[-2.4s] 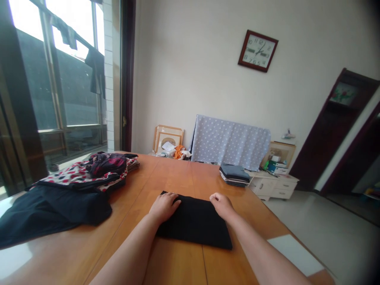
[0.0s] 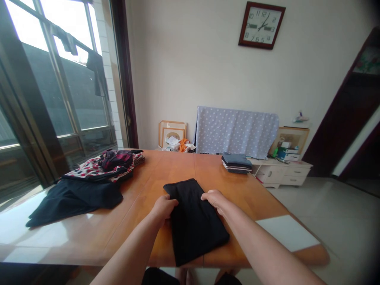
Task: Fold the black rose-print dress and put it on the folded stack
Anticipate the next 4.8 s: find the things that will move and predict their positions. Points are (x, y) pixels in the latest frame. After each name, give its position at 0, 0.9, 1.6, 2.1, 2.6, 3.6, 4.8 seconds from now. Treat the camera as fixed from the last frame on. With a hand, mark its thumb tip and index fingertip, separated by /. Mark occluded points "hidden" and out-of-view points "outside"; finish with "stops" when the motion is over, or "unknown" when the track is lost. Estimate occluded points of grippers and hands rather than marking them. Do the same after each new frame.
black garment: (195, 220) (196, 217) (194, 203) (194, 210) (194, 211) (195, 210) (188, 213)
left hand: (179, 203)/(176, 202) (177, 206)/(180, 187) (171, 215)/(181, 209) (174, 206)/(172, 204) (182, 197)/(177, 192) (183, 192)/(183, 189) (179, 191)/(177, 188)
right hand: (203, 200)/(206, 199) (214, 201)/(206, 188) (220, 213)/(211, 208) (222, 219)/(216, 215) (206, 201)/(205, 192) (208, 189)/(209, 184) (183, 200)/(183, 190)

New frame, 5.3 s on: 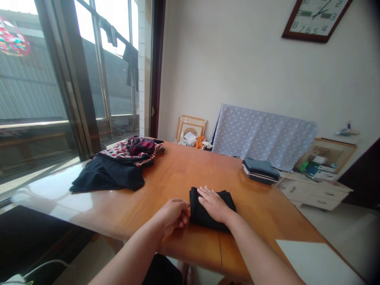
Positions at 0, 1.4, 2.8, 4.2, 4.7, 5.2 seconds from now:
black garment: (210, 213) (212, 212) (219, 209) stops
left hand: (190, 206)/(189, 206) (191, 213)/(189, 218) (218, 205)/(214, 193) (229, 204)/(243, 205) (230, 202)/(236, 207) (230, 203)/(236, 206)
right hand: (200, 198)/(197, 190) (199, 200)/(197, 190) (252, 195)/(246, 195) (244, 216)/(241, 214) (255, 214)/(253, 215) (241, 225)/(238, 221)

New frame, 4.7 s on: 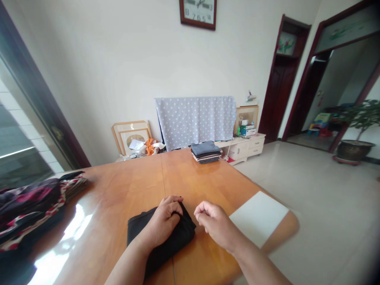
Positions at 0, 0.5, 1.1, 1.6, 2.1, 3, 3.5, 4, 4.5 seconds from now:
left hand: (175, 217)/(182, 219) (175, 218)/(181, 218) (173, 217)/(182, 206) (171, 212)/(176, 198) (171, 213)/(176, 197) (177, 212)/(179, 197) (182, 211)/(182, 196) (182, 211)/(183, 199) (184, 212)/(182, 199)
right hand: (200, 217)/(198, 220) (188, 244)/(187, 236) (194, 218)/(195, 223) (183, 205)/(183, 206) (181, 200)/(182, 200) (182, 198)/(180, 200) (183, 186)/(179, 195) (199, 215)/(197, 217) (197, 236)/(195, 227)

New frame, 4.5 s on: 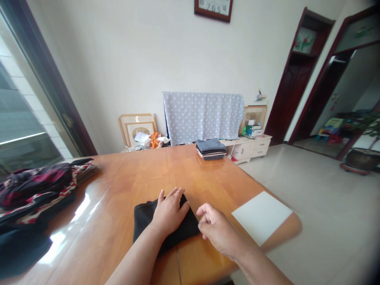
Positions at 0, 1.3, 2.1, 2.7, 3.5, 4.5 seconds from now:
left hand: (188, 204)/(187, 192) (167, 184)/(166, 179) (173, 195)/(174, 196) (158, 223)/(153, 206) (158, 222)/(154, 205) (170, 207)/(161, 205)
right hand: (201, 227)/(199, 218) (171, 193)/(170, 186) (168, 212)/(173, 194) (167, 207)/(174, 192) (162, 214)/(168, 196) (198, 208)/(192, 206)

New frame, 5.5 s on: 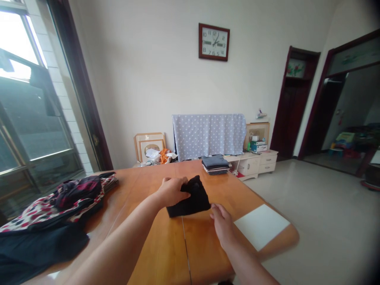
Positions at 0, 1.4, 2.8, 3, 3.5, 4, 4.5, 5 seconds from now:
black garment: (189, 199) (177, 222) (176, 228) stops
left hand: (187, 197)/(186, 192) (157, 202)/(161, 208) (150, 233)/(156, 231) (153, 232)/(157, 232) (158, 230)/(154, 233) (158, 229)/(157, 232) (159, 233)/(155, 235) (162, 212)/(164, 211)
right hand: (214, 206)/(210, 207) (182, 247)/(178, 243) (169, 212)/(165, 210) (171, 210)/(169, 210) (177, 208)/(175, 206) (177, 208)/(175, 206) (169, 207)/(168, 206) (171, 209)/(168, 208)

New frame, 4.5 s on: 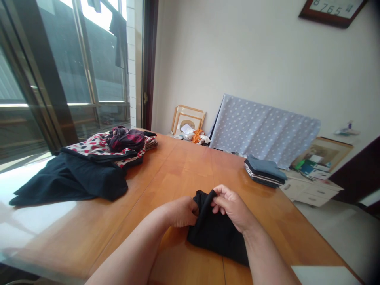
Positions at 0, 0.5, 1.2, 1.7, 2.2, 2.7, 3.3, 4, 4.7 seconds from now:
left hand: (197, 225)/(192, 224) (204, 201)/(203, 200) (201, 204)/(202, 202) (200, 198)/(199, 197) (202, 200)/(200, 197) (195, 202)/(195, 198) (190, 229)/(191, 218) (187, 245)/(192, 219) (186, 221)/(190, 214)
right hand: (214, 200)/(212, 198) (214, 202)/(210, 200) (209, 198)/(207, 195) (205, 204)/(199, 194) (204, 203)/(196, 196) (200, 204)/(199, 192) (199, 203)/(200, 191) (200, 203)/(200, 191) (207, 194)/(205, 185)

